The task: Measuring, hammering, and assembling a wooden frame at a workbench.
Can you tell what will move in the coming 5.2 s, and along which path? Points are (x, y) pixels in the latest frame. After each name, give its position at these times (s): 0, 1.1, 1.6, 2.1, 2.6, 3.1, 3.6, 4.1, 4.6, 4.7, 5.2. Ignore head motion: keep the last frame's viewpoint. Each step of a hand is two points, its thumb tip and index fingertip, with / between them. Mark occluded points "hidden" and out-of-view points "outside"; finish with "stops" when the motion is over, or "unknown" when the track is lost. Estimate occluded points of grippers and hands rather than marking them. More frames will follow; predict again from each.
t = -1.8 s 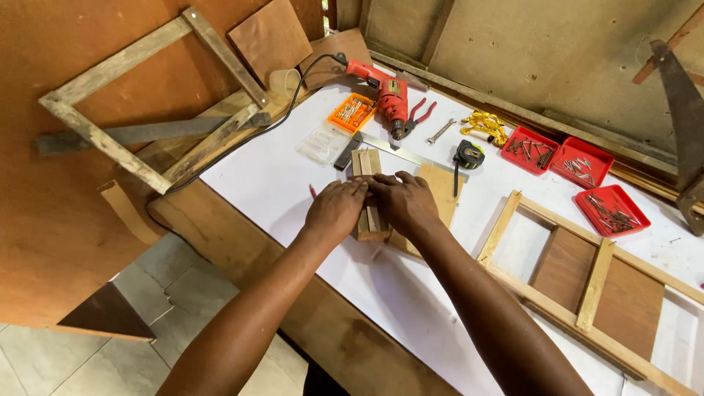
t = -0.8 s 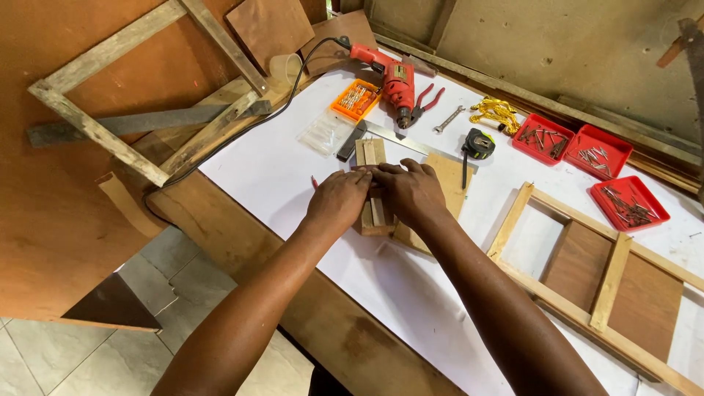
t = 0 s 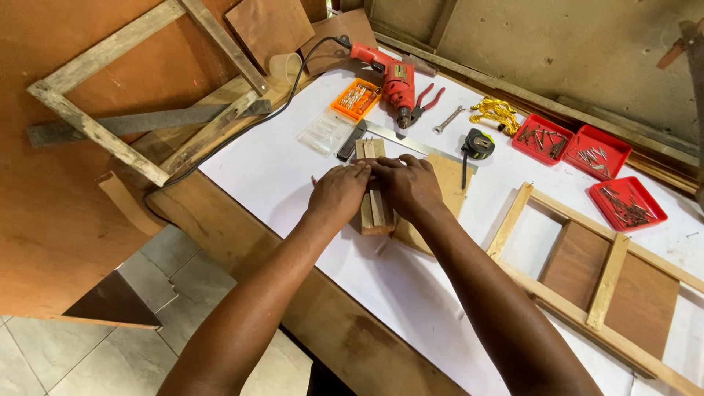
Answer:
maroon sandpaper: (371, 168) (373, 184) (371, 147) (371, 173) (376, 208) (374, 183) (373, 147) (372, 181) (377, 213) (377, 210) (374, 165)
left hand: (359, 180)/(365, 168) (360, 196)/(366, 185) (358, 157)/(364, 147) (358, 183)/(364, 171) (362, 218)/(368, 204) (362, 193)/(367, 180) (360, 157)/(365, 146) (360, 193)/(366, 178) (366, 224)/(371, 209) (365, 222)/(369, 207) (361, 175)/(367, 161)
right hand: (379, 185)/(370, 168) (381, 203)/(371, 179) (375, 160)/(368, 142) (376, 191)/(370, 167) (391, 224)/(379, 202) (381, 201)/(373, 178) (373, 161)/(369, 143) (380, 200)/(372, 176) (396, 225)/(378, 211) (394, 223)/(378, 208) (380, 181)/(371, 160)

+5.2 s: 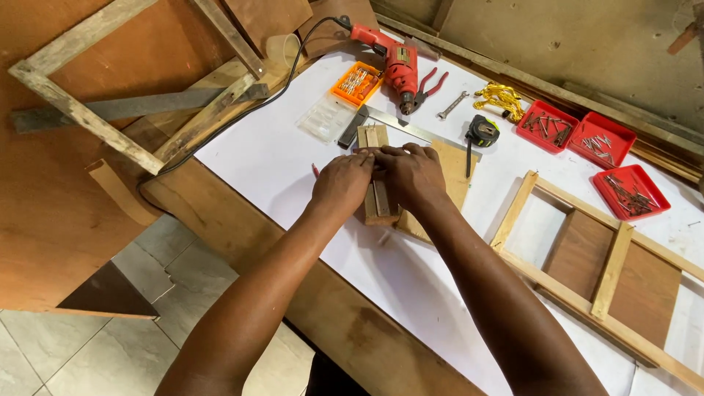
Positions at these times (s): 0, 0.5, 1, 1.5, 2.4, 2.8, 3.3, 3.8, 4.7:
maroon sandpaper: (375, 158) (374, 142) (378, 188) (377, 201) (374, 139) (374, 177) (380, 205) (374, 153) (376, 184)
left hand: (362, 169)/(369, 155) (362, 152)/(368, 139) (364, 201)/(370, 185) (364, 213)/(369, 197) (364, 149)/(367, 138) (360, 190)/(367, 173) (367, 217)/(371, 201) (364, 166)/(370, 151) (362, 197)/(369, 180)
right hand: (381, 175)/(372, 153) (380, 156)/(373, 138) (392, 212)/(378, 184) (397, 215)/(379, 195) (381, 152)/(370, 136) (385, 204)/(372, 173) (396, 220)/(380, 202) (379, 170)/(375, 149) (392, 212)/(376, 180)

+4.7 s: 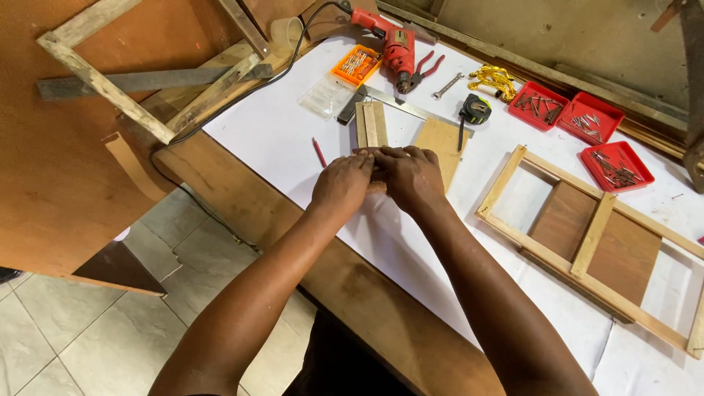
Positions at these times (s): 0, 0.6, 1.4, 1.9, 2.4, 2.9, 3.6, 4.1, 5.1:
maroon sandpaper: (374, 157) (372, 162) (369, 114) (427, 165) (431, 174) (435, 183) (435, 183) (436, 183) (434, 177)
left hand: (361, 170)/(367, 155) (362, 174)/(365, 161) (358, 125)/(363, 115) (407, 168)/(419, 155) (393, 167)/(391, 153) (371, 159)/(364, 147) (366, 170)/(359, 154) (367, 169)/(358, 150) (416, 177)/(424, 172)
right hand: (388, 183)/(373, 153) (387, 181)/(373, 156) (370, 127)/(366, 109) (445, 169)/(429, 156) (415, 178)/(417, 157) (376, 176)/(372, 148) (363, 185)/(363, 153) (366, 183)/(363, 152) (437, 191)/(432, 176)

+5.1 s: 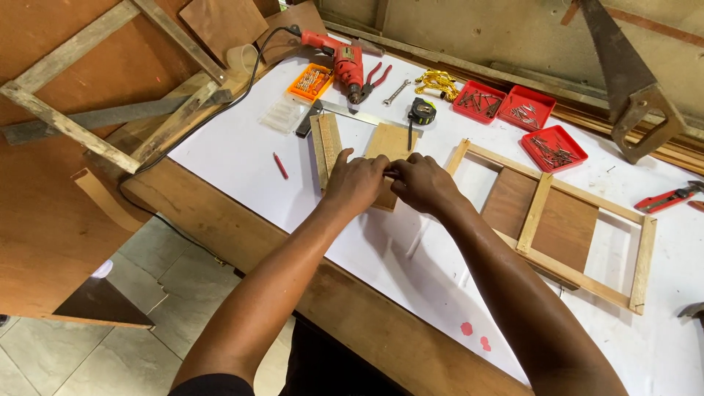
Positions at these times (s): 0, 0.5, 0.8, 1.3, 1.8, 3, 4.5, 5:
maroon sandpaper: (392, 172) (334, 170) (333, 170) (335, 172) (329, 150) (330, 155) (317, 123) (321, 155)
left hand: (375, 174)/(381, 168) (324, 181)/(327, 153) (330, 183)/(326, 157) (330, 180)/(328, 163) (325, 171)/(317, 145) (343, 183)/(318, 143) (333, 184)/(305, 120) (329, 174)/(305, 118)
right hand: (395, 184)/(390, 171) (347, 175)/(336, 158) (344, 183)/(335, 159) (337, 182)/(328, 168) (335, 154)/(322, 145) (334, 162)/(325, 156) (325, 131)/(320, 123) (331, 165)/(328, 161)

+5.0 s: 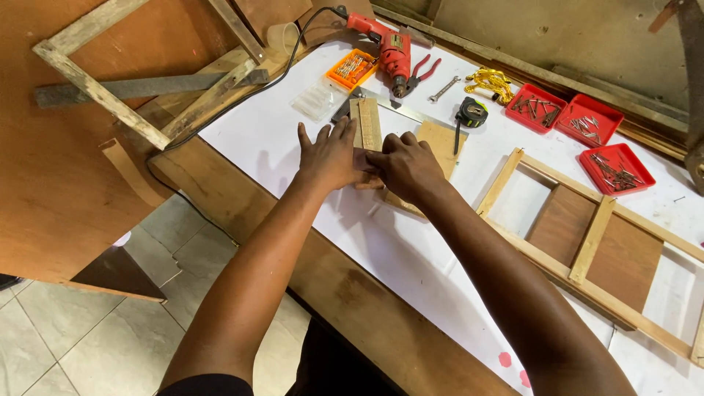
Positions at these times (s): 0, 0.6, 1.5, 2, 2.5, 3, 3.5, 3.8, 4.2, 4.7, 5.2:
maroon sandpaper: (364, 160) (361, 134) (369, 159) (369, 152) (364, 116) (371, 156) (369, 151) (371, 130) (370, 132) (374, 162) (372, 135)
left hand: (368, 180)/(350, 117) (373, 193)/(348, 121) (373, 184)/(360, 136) (374, 185)/(360, 129) (371, 191)/(356, 115) (379, 187)/(362, 150) (373, 184)/(359, 120) (373, 194)/(360, 117) (374, 189)/(359, 123) (372, 177)/(361, 150) (374, 190)/(361, 118)
right hand: (373, 171)/(370, 167) (363, 154)/(364, 136) (374, 172)/(363, 156) (369, 164)/(363, 147) (367, 126)/(357, 113) (371, 165)/(363, 150) (375, 163)/(366, 151) (372, 140)/(363, 128) (373, 142)/(363, 132) (381, 174)/(369, 164) (372, 147)/(364, 133)

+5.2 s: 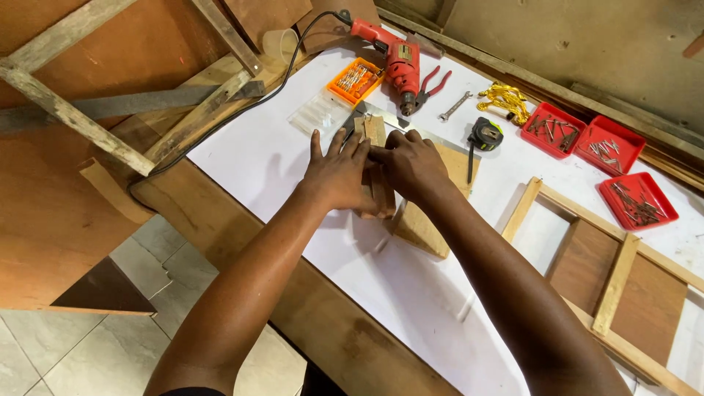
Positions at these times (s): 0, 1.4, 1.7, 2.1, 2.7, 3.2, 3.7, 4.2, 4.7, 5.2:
maroon sandpaper: (374, 157) (372, 175) (371, 144) (369, 148) (373, 187) (367, 139) (368, 139) (377, 179) (371, 152) (368, 128)
left hand: (375, 220)/(362, 137) (384, 212)/(360, 164) (378, 216)/(357, 135) (380, 213)/(355, 143) (376, 201)/(359, 173) (376, 208)/(358, 135) (375, 212)/(355, 135) (364, 188)/(359, 179) (372, 199)/(357, 142) (380, 193)/(354, 122)
right hand: (373, 171)/(365, 155) (371, 191)/(363, 169) (369, 154)/(362, 138) (373, 158)/(361, 143) (380, 199)/(363, 185) (367, 150)/(357, 134) (371, 150)/(358, 133) (378, 192)/(368, 182) (370, 166)/(361, 147) (364, 143)/(356, 122)

